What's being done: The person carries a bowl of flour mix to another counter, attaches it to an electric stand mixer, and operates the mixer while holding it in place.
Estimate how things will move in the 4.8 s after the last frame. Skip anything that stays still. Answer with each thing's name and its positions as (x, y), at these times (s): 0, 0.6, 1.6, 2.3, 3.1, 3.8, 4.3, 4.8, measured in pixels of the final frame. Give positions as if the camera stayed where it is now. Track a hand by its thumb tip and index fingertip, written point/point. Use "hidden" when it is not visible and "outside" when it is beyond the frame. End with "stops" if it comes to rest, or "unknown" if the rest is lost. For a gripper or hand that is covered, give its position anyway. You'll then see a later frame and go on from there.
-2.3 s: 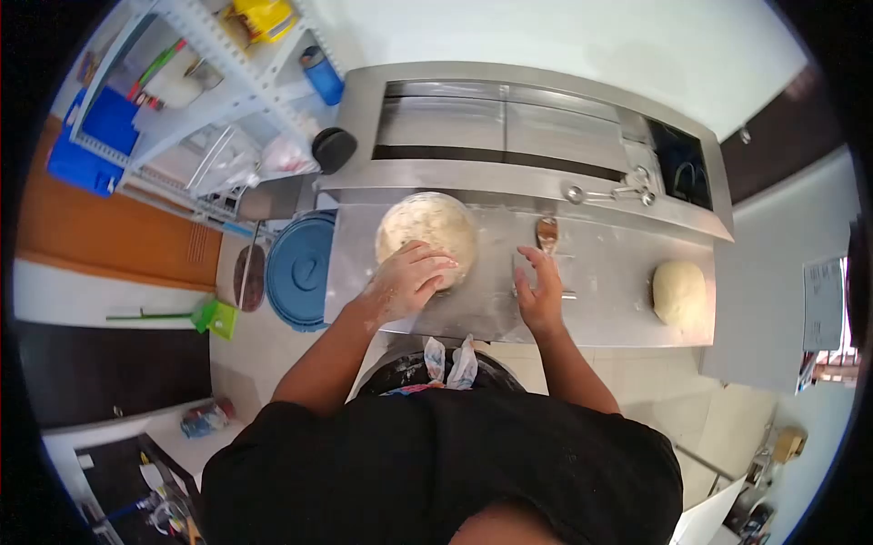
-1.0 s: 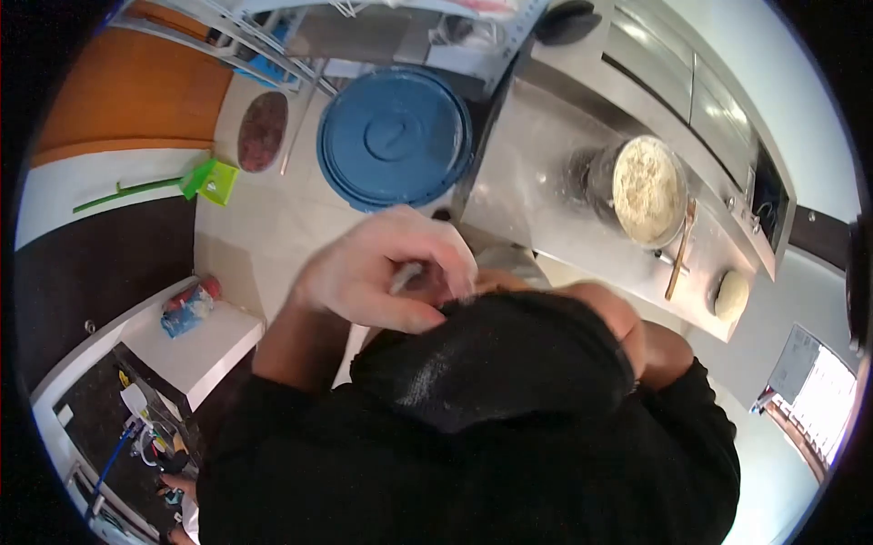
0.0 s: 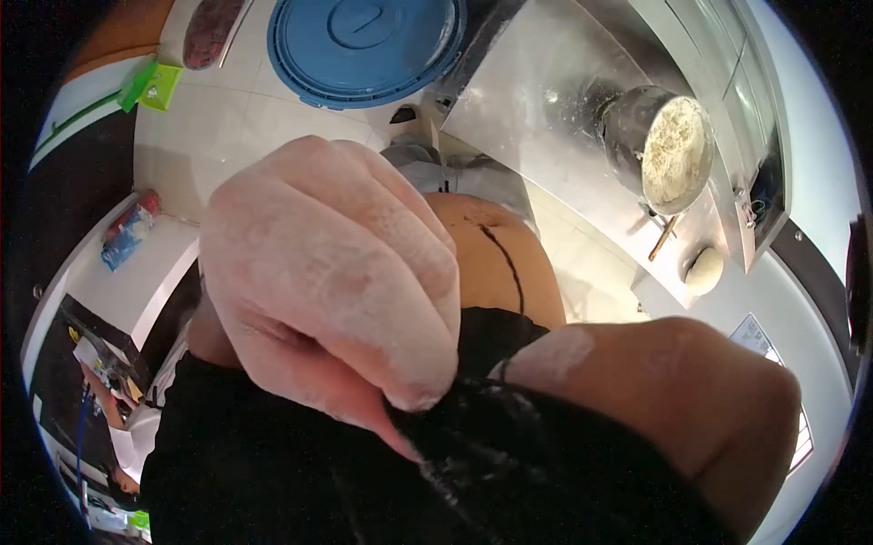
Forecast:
steel mixing bowl of flour mix: (662, 150) (662, 150) (662, 150) (664, 148) (676, 161) (676, 161) (671, 160) (609, 182)
left hand: (375, 437)/(394, 405) (441, 143)/(426, 127) (611, 230)/(613, 215) (637, 165)/(632, 121) (603, 308)/(601, 296) (595, 210)/(588, 201) (651, 185)/(639, 122) (565, 205)/(550, 118)
right hand: (379, 493)/(365, 453) (565, 330)/(546, 290) (624, 247)/(619, 232) (692, 225)/(685, 189) (678, 267)/(659, 238) (690, 211)/(692, 183) (687, 197)/(675, 163) (630, 237)/(629, 178)

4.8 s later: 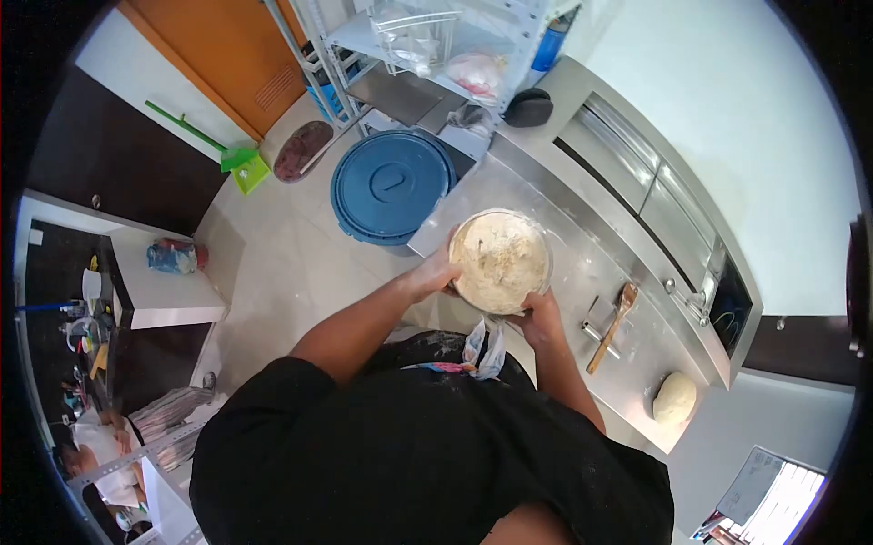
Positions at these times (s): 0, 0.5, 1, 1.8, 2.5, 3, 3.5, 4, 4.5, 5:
steel mixing bowl of flour mix: (501, 262) (297, 235) (192, 227) (117, 226) (82, 246) (58, 271) (64, 318) (77, 398) (85, 446) (109, 494)
left hand: (464, 273)/(461, 224) (280, 278)/(252, 232) (189, 263)/(177, 248) (123, 248)/(119, 254) (90, 258)/(90, 275) (60, 292)/(64, 306) (78, 344)/(82, 354) (94, 425)/(97, 427) (108, 470)/(109, 467) (130, 510)/(128, 506)
right hand: (522, 300)/(525, 266) (341, 255)/(335, 216) (222, 218)/(219, 201) (125, 196)/(134, 207) (88, 221)/(97, 241) (69, 254)/(77, 277) (69, 304)/(84, 324) (80, 376)/(99, 394) (88, 424)/(92, 436) (113, 477)/(115, 484)

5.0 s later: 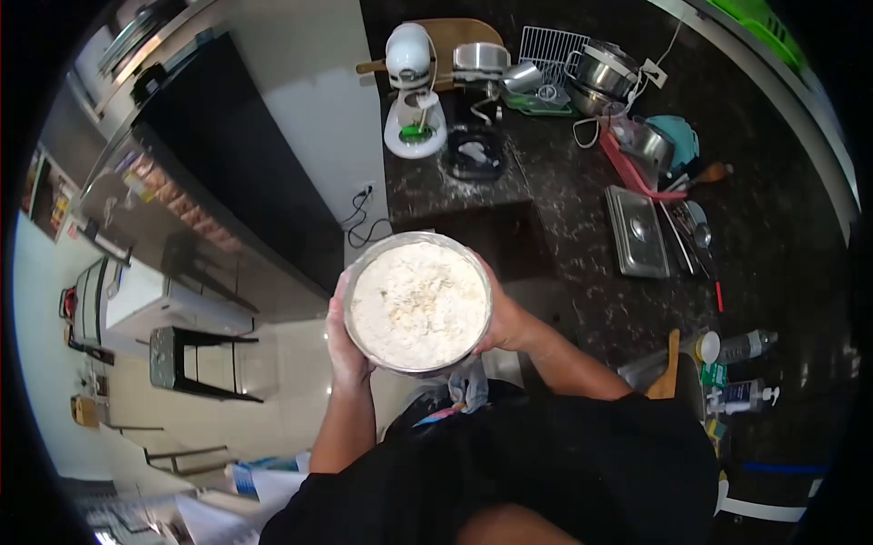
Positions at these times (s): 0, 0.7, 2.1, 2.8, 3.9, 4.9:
steel mixing bowl of flour mix: (417, 302) (478, 130) (486, 116) (506, 108) stops
black stand mixer tilting head: (480, 61) (480, 61) (480, 61) (480, 61) (486, 85) (484, 86)
left hand: (331, 297)/(360, 264) (434, 115)/(448, 125) (449, 121)/(442, 113) (467, 77)/(467, 66) (493, 109)/(505, 91) (495, 111)/(503, 91)
right hand: (472, 361)/(463, 244) (504, 141)/(503, 130) (504, 127)/(508, 117) (496, 108)/(498, 113) (490, 120)/(489, 123) (496, 117)/(493, 116)

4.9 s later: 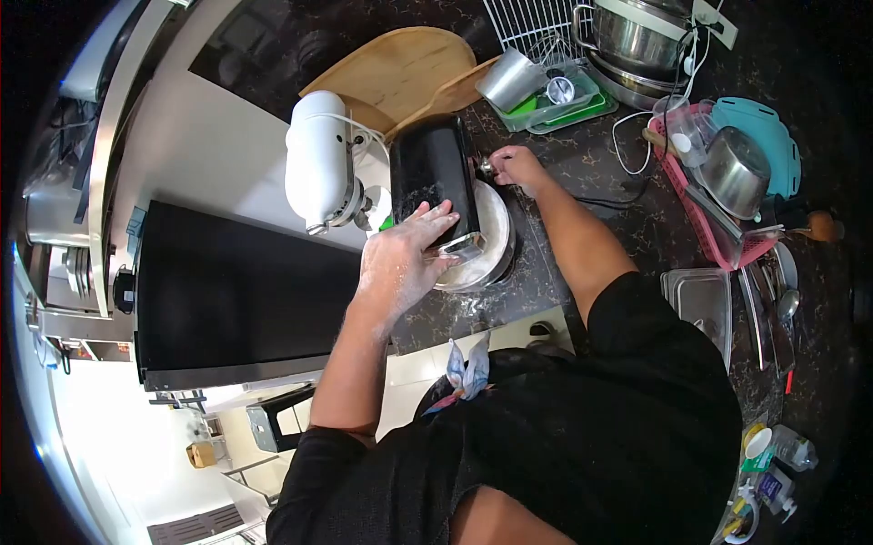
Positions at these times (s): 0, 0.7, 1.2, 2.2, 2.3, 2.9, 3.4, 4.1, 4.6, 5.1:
left hand: (451, 263)/(454, 216) (449, 262)/(455, 216) (446, 263)/(453, 219) (472, 307)/(502, 290) stops

